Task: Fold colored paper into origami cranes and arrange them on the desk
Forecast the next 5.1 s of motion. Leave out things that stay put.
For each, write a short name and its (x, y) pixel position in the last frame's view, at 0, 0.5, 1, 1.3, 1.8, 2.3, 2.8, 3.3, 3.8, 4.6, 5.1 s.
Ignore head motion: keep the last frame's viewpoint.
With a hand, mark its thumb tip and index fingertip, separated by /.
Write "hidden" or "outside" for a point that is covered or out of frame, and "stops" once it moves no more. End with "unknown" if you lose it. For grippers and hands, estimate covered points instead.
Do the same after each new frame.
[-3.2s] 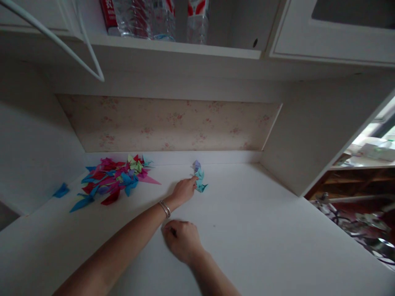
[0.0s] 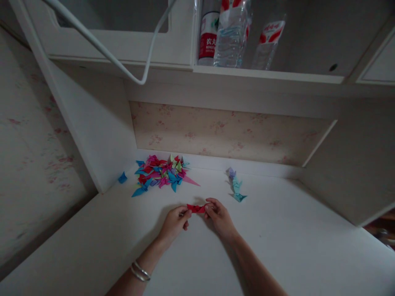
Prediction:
red origami boat: (196, 209) (196, 205) (196, 206) (196, 206) (196, 206) (197, 205) (197, 205) (213, 203) (243, 205) (240, 202) (242, 204)
right hand: (206, 206)/(206, 202) (202, 208)/(200, 210) (204, 207)/(201, 209) (204, 207)/(201, 211) (204, 207)/(201, 210) (204, 206)/(202, 211) (205, 204)/(202, 206) (223, 201)/(220, 207) (250, 202)/(247, 205) (247, 198)/(244, 201) (254, 200)/(252, 204)

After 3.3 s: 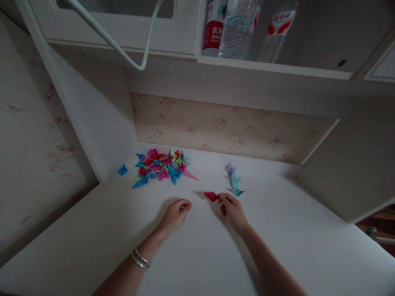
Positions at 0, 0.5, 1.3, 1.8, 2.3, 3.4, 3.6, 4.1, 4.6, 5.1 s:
red origami boat: (212, 197) (240, 199) (237, 196) (240, 198) stops
left hand: (192, 204)/(192, 206) (196, 206)/(196, 208) (195, 206)/(195, 208) (194, 207)/(195, 209) (194, 208)/(196, 212) (194, 210)/(195, 213) (194, 210)/(195, 213) (195, 210)/(195, 213) (195, 210)/(195, 214) (154, 182)/(152, 182)
right hand: (221, 194)/(218, 200) (247, 197)/(244, 200) (245, 193)/(241, 196) (251, 195)/(249, 199) (218, 210)/(218, 217) (206, 218)/(205, 225) stops

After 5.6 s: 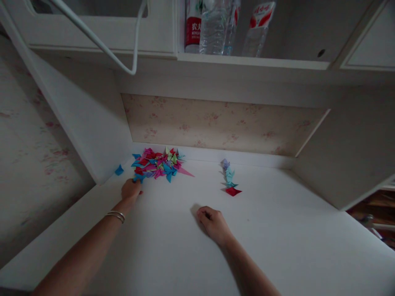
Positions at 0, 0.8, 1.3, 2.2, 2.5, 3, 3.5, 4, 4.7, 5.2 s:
large blue origami crane: (139, 178) (203, 205) (204, 208) (199, 215) (198, 215) (202, 203) (203, 204) (211, 178) (238, 157) (238, 160)
left hand: (140, 179)/(140, 182) (202, 204)/(199, 202) (198, 210)/(197, 204) (199, 209)/(197, 207) (196, 203)/(190, 203) (199, 206)/(200, 203) (198, 204)/(201, 206) (207, 180)/(206, 185) (235, 158)/(234, 161) unknown
right hand: (199, 212)/(198, 218) (210, 201)/(205, 199) (213, 199)/(205, 203) (205, 216)/(202, 213) (205, 215)/(204, 210) (209, 206)/(206, 198) (206, 210)/(205, 203) (213, 201)/(212, 197) (205, 202)/(206, 203) (205, 202)/(204, 202)

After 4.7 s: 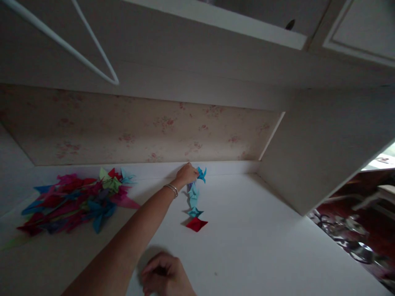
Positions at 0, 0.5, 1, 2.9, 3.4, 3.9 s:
small blue origami crane: (100, 212) (100, 212) (100, 212) (81, 220) (72, 222) outside
right hand: (139, 283)/(144, 279) (141, 282)/(143, 276) (139, 282)/(143, 278) (79, 226)/(77, 219) (82, 217)/(83, 215) (90, 285)/(98, 277)

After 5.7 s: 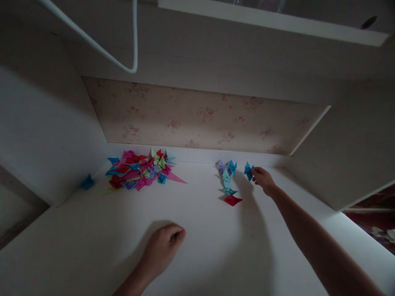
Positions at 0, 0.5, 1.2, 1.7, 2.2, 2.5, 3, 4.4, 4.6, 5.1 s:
small blue origami crane: (249, 172) (240, 167) (235, 169) stops
blue origami boat: (162, 178) (162, 178) (162, 178) (162, 178) (162, 178) (162, 178) (162, 178) (191, 224) (191, 223) (194, 220)
left hand: (185, 231)/(186, 241) (185, 226)/(185, 237) (184, 227)/(184, 237) (183, 227)/(184, 237) (182, 229)/(185, 238) (181, 232)/(185, 238) (169, 207)/(173, 206) (182, 232)/(180, 230) (182, 229)/(179, 224) (185, 231)/(186, 230)
right hand: (249, 169)/(251, 172) (242, 167)/(241, 168) (238, 168)/(236, 169) unknown

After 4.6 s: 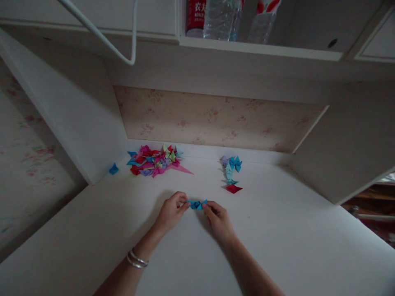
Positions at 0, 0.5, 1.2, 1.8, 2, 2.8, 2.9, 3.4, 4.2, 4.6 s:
blue origami boat: (197, 205) (199, 202) (198, 203) (200, 202) (200, 200) (202, 195) (210, 177) (254, 180) (250, 182) (251, 181)
left hand: (190, 202)/(187, 200) (192, 202)/(193, 205) (192, 203)/(193, 207) (193, 204)/(193, 208) (191, 203)/(191, 203) (192, 190)/(192, 195) (201, 179)/(201, 183) (245, 179)/(243, 181) (243, 180)/(242, 179) (230, 180)/(231, 184)
right hand: (204, 205)/(202, 210) (207, 202)/(206, 206) (206, 203)/(204, 209) (207, 203)/(205, 206) (207, 203)/(205, 206) (210, 200)/(206, 202) (211, 199)/(206, 202) (208, 203)/(203, 201) (208, 204)/(203, 203) (207, 203)/(203, 205)

